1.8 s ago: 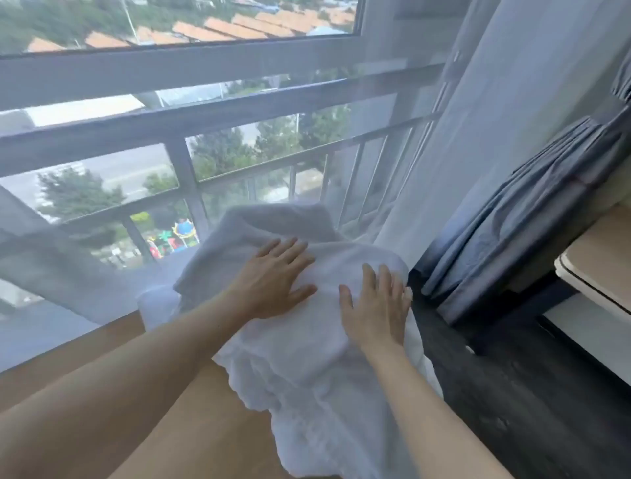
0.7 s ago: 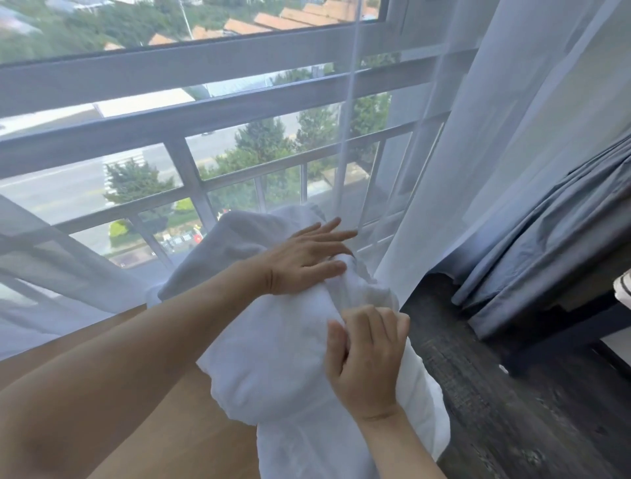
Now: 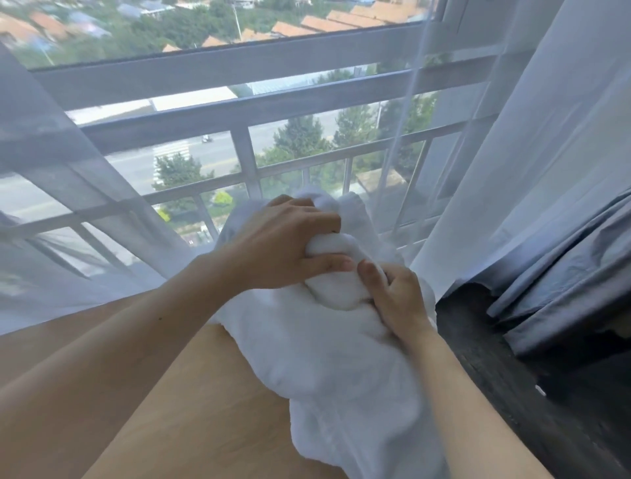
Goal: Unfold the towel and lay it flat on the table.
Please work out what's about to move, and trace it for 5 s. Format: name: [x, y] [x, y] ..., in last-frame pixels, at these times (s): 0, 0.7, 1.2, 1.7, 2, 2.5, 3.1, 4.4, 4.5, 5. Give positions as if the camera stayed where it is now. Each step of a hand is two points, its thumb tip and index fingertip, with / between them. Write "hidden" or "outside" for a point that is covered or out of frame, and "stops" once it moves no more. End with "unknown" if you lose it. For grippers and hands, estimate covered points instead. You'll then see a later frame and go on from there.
white towel: [340, 341] [212, 352] outside outside outside outside outside outside outside outside
left hand: [355, 259]/[323, 246] [137, 323]/[106, 298] outside outside outside outside outside outside outside outside
right hand: [360, 261]/[381, 292] [246, 192]/[322, 241] outside outside/[3, 400] [3, 385]/[51, 392] outside outside outside outside outside

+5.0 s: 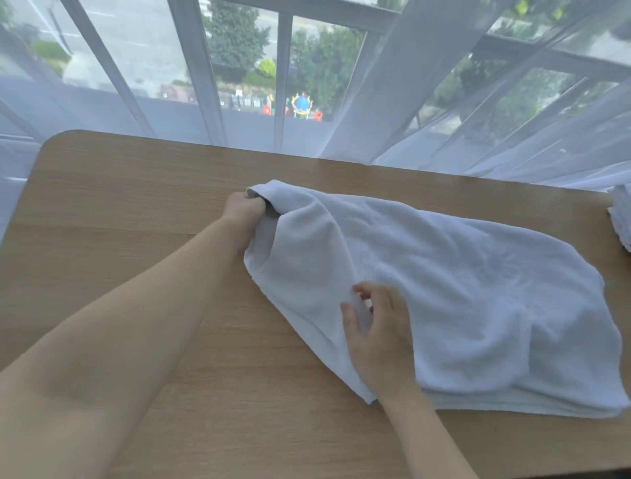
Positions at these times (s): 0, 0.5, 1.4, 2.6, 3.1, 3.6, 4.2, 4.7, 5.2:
white towel: [439, 301] [445, 310] [438, 339] [421, 343] [415, 336] [417, 340] [422, 377] [416, 351] [418, 342]
left hand: [269, 199]/[271, 205] [282, 251]/[289, 259] [269, 360]/[265, 346] [264, 258]/[247, 289] [257, 292]/[257, 307] [248, 376]/[249, 378] [250, 410]/[234, 388] [233, 373]/[197, 415] [219, 354]/[207, 376]
right hand: [346, 303]/[353, 288] [345, 327]/[353, 297] [310, 369]/[330, 364] [298, 419]/[306, 406] [293, 421]/[301, 408] [276, 424]/[289, 409] [272, 448]/[294, 428] [268, 440]/[270, 435] [282, 435]/[279, 418]

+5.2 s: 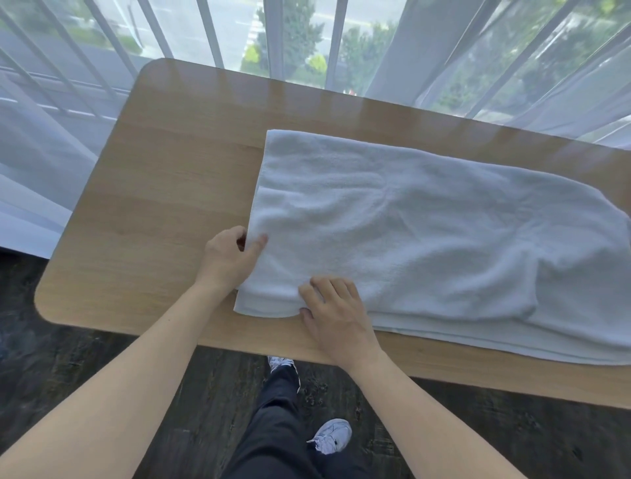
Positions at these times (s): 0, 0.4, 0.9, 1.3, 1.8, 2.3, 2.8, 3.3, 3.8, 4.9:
white towel: [439, 240] [438, 248] [446, 248] [440, 253] [419, 254] [438, 248] [498, 258] [548, 252] [547, 256] [561, 262]
left hand: [265, 233]/[254, 252] [285, 265]/[280, 240] [304, 299]/[317, 295] [323, 314]/[330, 310] [458, 292]/[465, 276] [508, 298]/[512, 268] [600, 207]/[584, 202] outside outside outside
right hand: [309, 310]/[309, 294] [312, 311]/[323, 292] [434, 321]/[424, 296] [425, 339]/[415, 312] [491, 344]/[501, 301] [583, 316]/[601, 333] outside outside outside outside

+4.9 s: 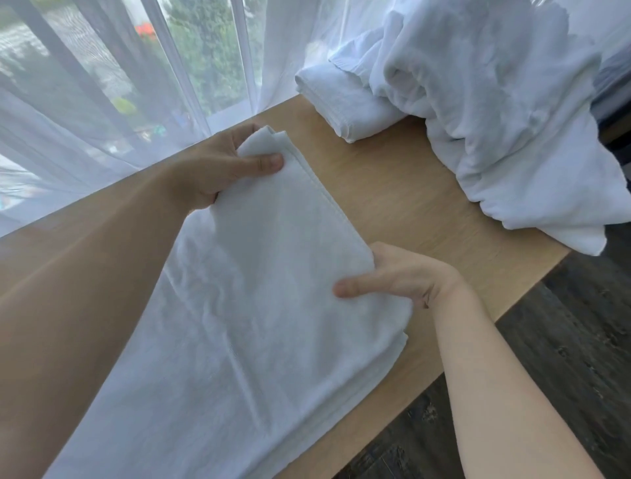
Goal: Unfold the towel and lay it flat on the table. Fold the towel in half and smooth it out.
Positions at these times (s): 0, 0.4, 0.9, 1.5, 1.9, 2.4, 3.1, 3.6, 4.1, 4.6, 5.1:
white towel: [182, 380] [158, 380] [121, 412] [75, 468] [88, 459] [108, 433] stops
left hand: [281, 161]/[281, 148] [285, 221]/[268, 195] [247, 307]/[229, 264] [280, 442]/[272, 437] [258, 442]/[267, 424] [190, 364]/[172, 320] [201, 368]/[177, 317] [201, 368]/[178, 317] [200, 367]/[176, 317] [199, 369]/[175, 318] [200, 368]/[168, 319]
right hand: [335, 291]/[324, 273] [367, 300]/[365, 300] [340, 286]/[365, 264] [391, 282]/[391, 289] [402, 328]/[413, 308] [216, 379]/[214, 332] [201, 289]/[199, 248] [244, 276]/[255, 235] [372, 299]/[403, 268] [371, 323]/[390, 286] [196, 286]/[192, 249]

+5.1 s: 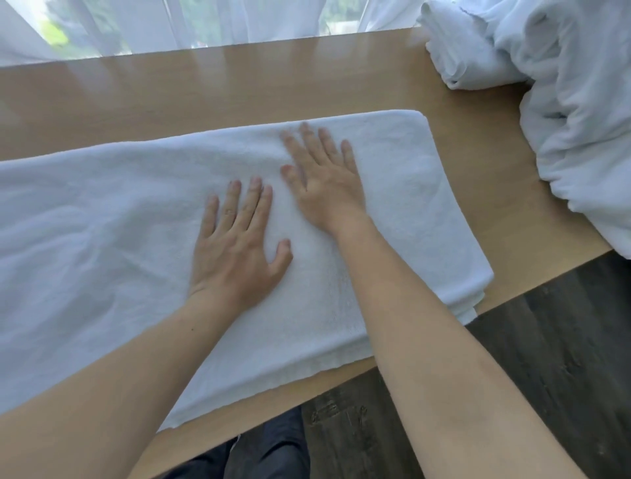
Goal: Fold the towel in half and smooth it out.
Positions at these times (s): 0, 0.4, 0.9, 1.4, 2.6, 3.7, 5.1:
left hand: [283, 237]/[261, 185] [282, 236]/[256, 183] [282, 236]/[256, 184] [277, 243]/[257, 195] [159, 190]/[164, 146] [237, 126]/[254, 97] [125, 311]/[116, 260]
right hand: [290, 166]/[292, 131] [307, 175]/[317, 137] [383, 220]/[406, 189] [415, 246]/[451, 218] [196, 282]/[210, 232] stops

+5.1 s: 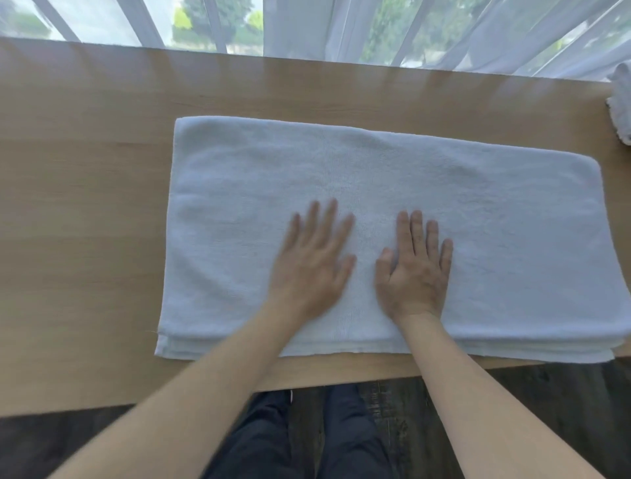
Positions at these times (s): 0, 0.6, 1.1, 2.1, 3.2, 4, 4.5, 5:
white towel: [389, 242] [389, 242] [389, 242] [389, 242] [389, 242] [389, 242] [454, 242] [445, 247]
left hand: [348, 254]/[342, 215] [225, 246]/[206, 207] [271, 152]/[257, 116] [333, 246]/[330, 204] [473, 170]/[493, 148] [592, 197]/[599, 177] [623, 169]/[574, 159] [610, 182]/[569, 165]
right hand: [391, 250]/[409, 215] [390, 249]/[408, 216] [388, 250]/[409, 215] [388, 251]/[408, 215] [392, 256]/[409, 219] [590, 286]/[602, 279] [622, 277]/[617, 300] [614, 298]/[617, 320]

